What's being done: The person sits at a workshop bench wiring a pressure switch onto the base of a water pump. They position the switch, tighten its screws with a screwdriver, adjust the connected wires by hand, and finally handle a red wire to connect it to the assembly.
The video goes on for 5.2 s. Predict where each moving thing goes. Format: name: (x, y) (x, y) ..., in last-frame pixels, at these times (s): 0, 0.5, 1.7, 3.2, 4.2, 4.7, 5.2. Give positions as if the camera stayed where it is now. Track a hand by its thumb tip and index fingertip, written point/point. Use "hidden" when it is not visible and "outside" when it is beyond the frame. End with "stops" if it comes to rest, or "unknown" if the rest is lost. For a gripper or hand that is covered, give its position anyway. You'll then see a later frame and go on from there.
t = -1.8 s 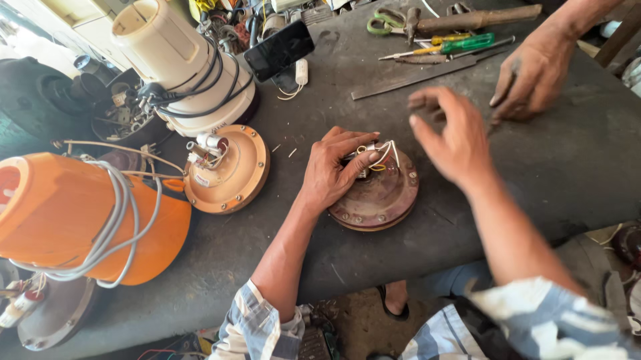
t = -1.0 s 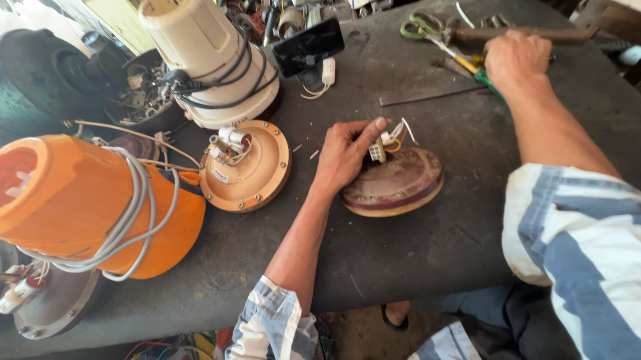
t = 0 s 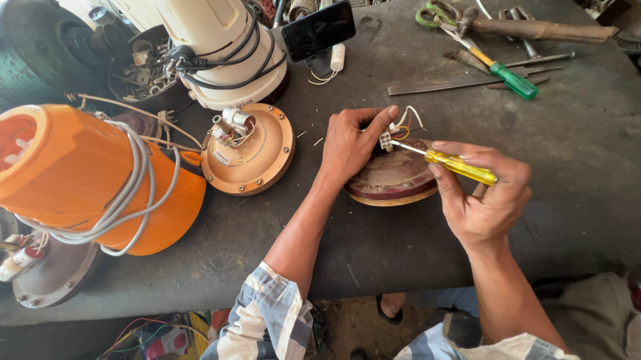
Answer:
maroon round motor base with wired connector: (396, 169) (395, 169) (396, 168) (397, 169) (399, 171) (392, 176) (391, 181)
yellow-handled screwdriver: (451, 163) (442, 159) (412, 148) (412, 151) (436, 135) (427, 145) (422, 154)
left hand: (394, 108)/(389, 111) (400, 106)/(396, 111) (403, 106)/(397, 112) (407, 107)/(402, 111) (398, 113)/(409, 112) (392, 119)/(404, 120) (394, 124)/(404, 126)
right hand: (433, 161)/(478, 155) (424, 154)/(459, 156) (403, 147)/(414, 147) (405, 153)/(417, 151) (410, 137)/(412, 121) (399, 150)/(403, 134) (396, 153)/(402, 140)

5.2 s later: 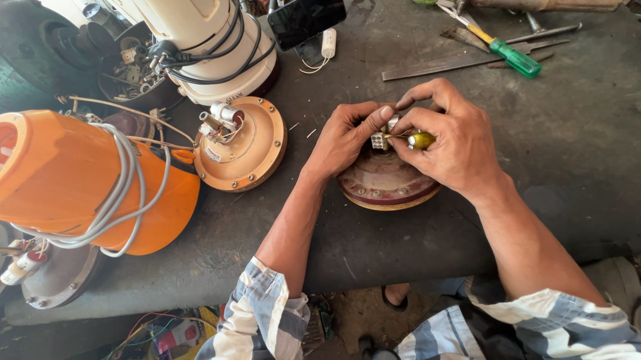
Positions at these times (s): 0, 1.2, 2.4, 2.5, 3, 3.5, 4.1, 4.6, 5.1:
maroon round motor base with wired connector: (389, 170) (393, 187) (419, 166) (419, 167) (405, 178) (397, 180) stops
yellow-handled screwdriver: (420, 141) (437, 181) (477, 162) (479, 162) (514, 165) (503, 201) (458, 205) (461, 207) (455, 203)
left hand: (389, 111)/(401, 112) (412, 161)/(415, 108) (435, 142)/(440, 103) (435, 142)/(441, 102) (424, 155)/(435, 113) (410, 152)/(420, 101) (408, 152)/(415, 98) stops
right hand: (392, 141)/(398, 127) (411, 166)/(412, 156) (443, 145)/(441, 141) (444, 146)/(444, 143) (478, 155)/(485, 142) (486, 204)/(501, 199) (447, 208)/(458, 194) (453, 208)/(466, 191) (446, 201)/(458, 184)

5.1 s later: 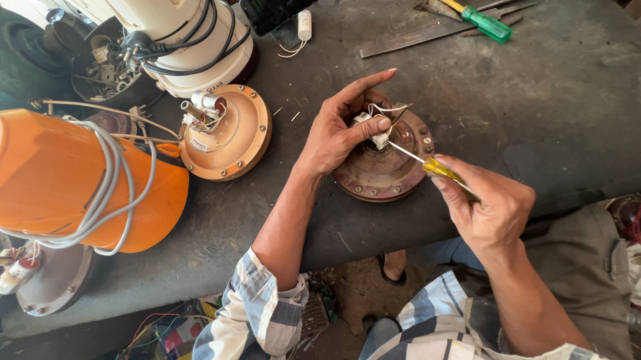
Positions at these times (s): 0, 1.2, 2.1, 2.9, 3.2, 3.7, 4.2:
yellow-handled screwdriver: (441, 171) (411, 154) (399, 149) (392, 145) (391, 145) (396, 150) (484, 139)
left hand: (392, 126)/(391, 72) (390, 131)/(382, 66) (387, 130)/(376, 64) (389, 132)/(376, 61) (389, 133)/(375, 62) (390, 135)/(379, 62) (377, 104)/(369, 70)
right hand: (432, 170)/(442, 152) (409, 166)/(416, 152) (406, 172)/(409, 153) (404, 170)/(404, 145) (406, 171)/(404, 151) (409, 174)/(403, 148) (466, 136)/(469, 110)

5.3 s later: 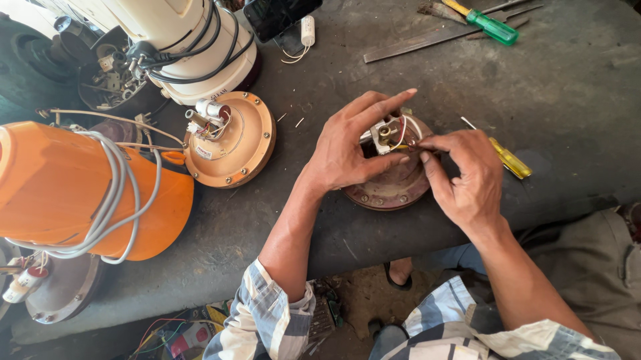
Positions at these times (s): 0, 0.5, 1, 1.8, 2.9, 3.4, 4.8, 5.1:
maroon round motor base with wired connector: (388, 163) (389, 163) (388, 162) (380, 159) (366, 160) stops
left hand: (404, 162)/(413, 87) (399, 148)/(414, 84) (395, 142)/(409, 83) (381, 121)/(374, 69) (358, 118)/(354, 66) (362, 122)/(358, 66) stops
right hand: (425, 154)/(426, 144) (417, 152)/(423, 143) (410, 166)/(405, 152) (387, 151)/(384, 135) (364, 140)/(374, 127) (367, 141)/(379, 127) (366, 148)/(375, 138) (364, 150)/(373, 138)

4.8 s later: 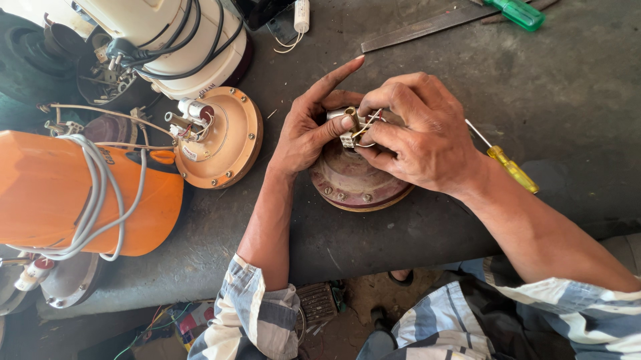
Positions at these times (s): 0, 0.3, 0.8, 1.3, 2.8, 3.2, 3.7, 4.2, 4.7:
maroon round motor base with wired connector: (363, 165) (363, 165) (364, 164) (373, 156) (387, 144) stops
yellow-handled screwdriver: (509, 166) (509, 166) (509, 166) (509, 166) (431, 161) (433, 159) (413, 159) (396, 145) (410, 161)
left hand: (358, 126)/(356, 59) (357, 123)/(355, 59) (359, 122)/(357, 58) (367, 113)/(363, 51) (383, 87)/(361, 39) (385, 89)/(361, 39) (387, 90)/(363, 39) stops
right hand: (362, 148)/(370, 138) (359, 149)/(368, 138) (361, 147)/(367, 137) (418, 114)/(436, 98) (416, 154)/(428, 151) (416, 151)/(433, 149) (396, 149)/(399, 142) (389, 149)/(397, 151) (397, 159)/(405, 170)

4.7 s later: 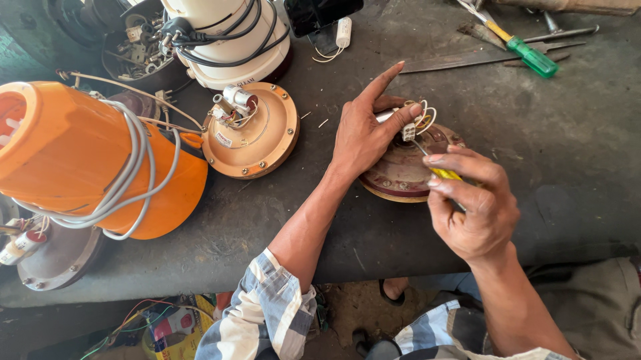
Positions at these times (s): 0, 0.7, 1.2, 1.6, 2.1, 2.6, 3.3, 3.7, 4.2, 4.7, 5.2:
maroon round motor base with wired connector: (411, 162) (409, 159) (395, 157) (393, 161) (390, 164) (391, 170) (394, 177) (397, 176) (398, 175) (402, 173) (403, 173)
yellow-handled screwdriver: (443, 172) (540, 167) (514, 145) (492, 125) (492, 125) (492, 125) (492, 125) (492, 125) (492, 125) (492, 125) (480, 162)
left hand: (421, 110)/(400, 62) (412, 108)/(396, 60) (385, 102)/(383, 62) (383, 104)/(381, 63) (381, 107)/(375, 64) (392, 121)/(382, 69) (404, 169)/(421, 96) (401, 166)/(427, 100) (407, 163)/(428, 106) (412, 162)/(432, 104) (412, 161)/(434, 102)
right hand: (426, 171)/(441, 179) (524, 154)/(527, 158) (421, 134)/(423, 112) (396, 134)/(399, 119) (387, 137)/(392, 126) (386, 153)/(390, 140) (400, 175)/(408, 167) (404, 174)/(408, 170) (419, 167)/(424, 163) (469, 148)/(472, 142) (465, 163)/(468, 151)

